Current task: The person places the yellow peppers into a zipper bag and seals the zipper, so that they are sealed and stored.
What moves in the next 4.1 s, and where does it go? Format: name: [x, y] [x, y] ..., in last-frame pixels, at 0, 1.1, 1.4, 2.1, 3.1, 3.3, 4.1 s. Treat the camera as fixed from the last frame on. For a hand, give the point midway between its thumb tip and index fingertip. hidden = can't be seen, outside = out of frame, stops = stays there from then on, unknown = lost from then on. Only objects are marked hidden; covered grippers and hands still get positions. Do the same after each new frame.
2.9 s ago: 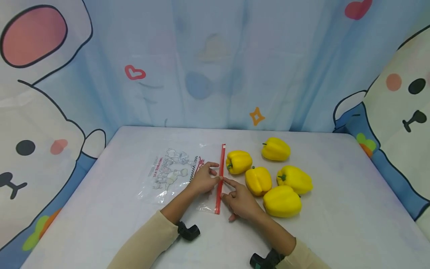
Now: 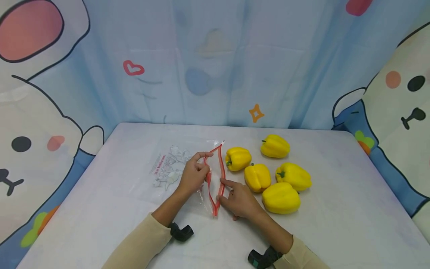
right hand: [231, 187] [233, 185] [233, 185] [233, 185] [260, 170] [286, 165] [305, 191]

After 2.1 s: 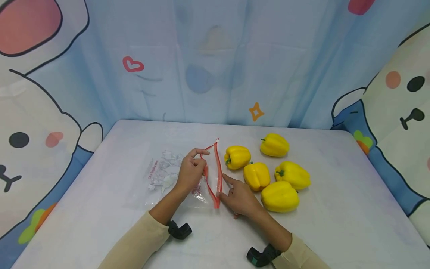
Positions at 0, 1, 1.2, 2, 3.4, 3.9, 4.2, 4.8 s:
yellow bell pepper: [280, 197] [280, 197] [280, 197] [280, 197] [281, 196] [273, 200] [273, 200] [269, 201]
right hand: [232, 183] [259, 169] [286, 164] [304, 190] [300, 195] [291, 198] [290, 198] [287, 200]

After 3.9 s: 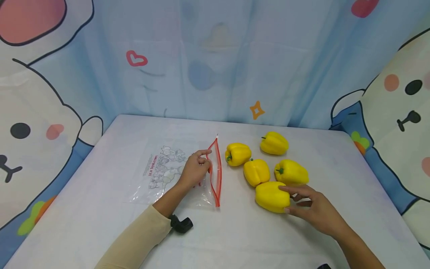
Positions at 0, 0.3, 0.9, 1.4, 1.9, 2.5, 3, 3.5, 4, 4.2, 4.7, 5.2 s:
yellow bell pepper: [273, 197] [272, 197] [269, 197] [268, 199] [266, 198] [253, 187] [239, 179] [240, 169] [232, 167] [232, 164] [229, 162] [223, 165]
yellow bell pepper: [257, 172] [257, 172] [257, 172] [257, 172] [257, 172] [257, 172] [257, 172] [261, 158] stops
yellow bell pepper: [238, 155] [238, 155] [238, 155] [238, 155] [238, 155] [238, 155] [238, 155] [238, 155] [238, 155] [238, 147] stops
right hand: [290, 196] [289, 195] [286, 196] [285, 198] [284, 196] [275, 182] [259, 176] [258, 166] [250, 165] [250, 162] [247, 159] [242, 163]

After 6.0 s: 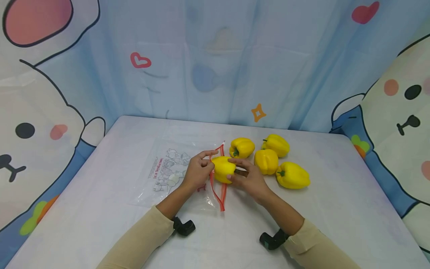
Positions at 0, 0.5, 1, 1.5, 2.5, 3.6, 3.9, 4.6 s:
yellow bell pepper: [223, 170] [220, 170] [218, 169] [216, 168] [214, 166] [213, 166] stops
right hand: [239, 167] [234, 167] [235, 166] [233, 165] [231, 165] [228, 164] [228, 163] [231, 163]

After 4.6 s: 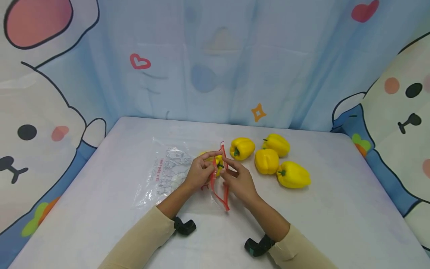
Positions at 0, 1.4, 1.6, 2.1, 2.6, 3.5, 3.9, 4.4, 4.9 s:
yellow bell pepper: [294, 175] [294, 175] [294, 176] [293, 176] [294, 175] [299, 172] [298, 173] [299, 172] [299, 168]
right hand: [233, 163] [313, 170] [307, 174] [304, 175] [305, 174] [311, 171] [311, 171] [312, 170] [313, 167]

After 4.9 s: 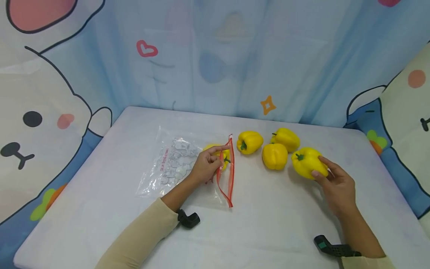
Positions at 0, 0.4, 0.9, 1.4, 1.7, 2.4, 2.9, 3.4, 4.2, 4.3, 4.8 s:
yellow bell pepper: [309, 164] [288, 158] [253, 165] [246, 165] [244, 166] [238, 163] [236, 162] [233, 162] [229, 162] stops
right hand: [323, 163] [303, 158] [266, 163] [258, 162] [256, 163] [248, 159] [251, 160] [248, 161] [244, 163] [244, 162] [241, 161]

